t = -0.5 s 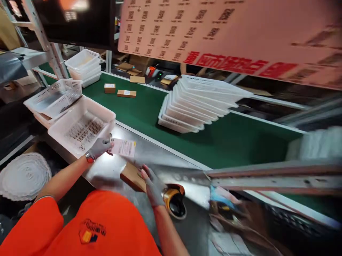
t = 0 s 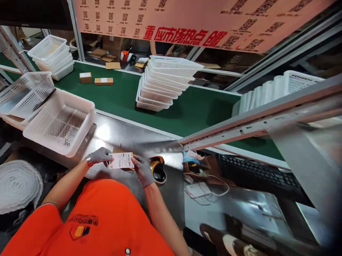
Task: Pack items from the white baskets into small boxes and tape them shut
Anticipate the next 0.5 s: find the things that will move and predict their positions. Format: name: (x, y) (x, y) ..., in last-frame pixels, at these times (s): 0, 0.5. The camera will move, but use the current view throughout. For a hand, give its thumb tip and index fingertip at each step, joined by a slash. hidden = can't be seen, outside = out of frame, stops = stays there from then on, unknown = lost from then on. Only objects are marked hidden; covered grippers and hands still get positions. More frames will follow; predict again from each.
white shipping label: (121, 161) (122, 151)
left hand: (117, 161)/(111, 161) (126, 156)/(124, 157)

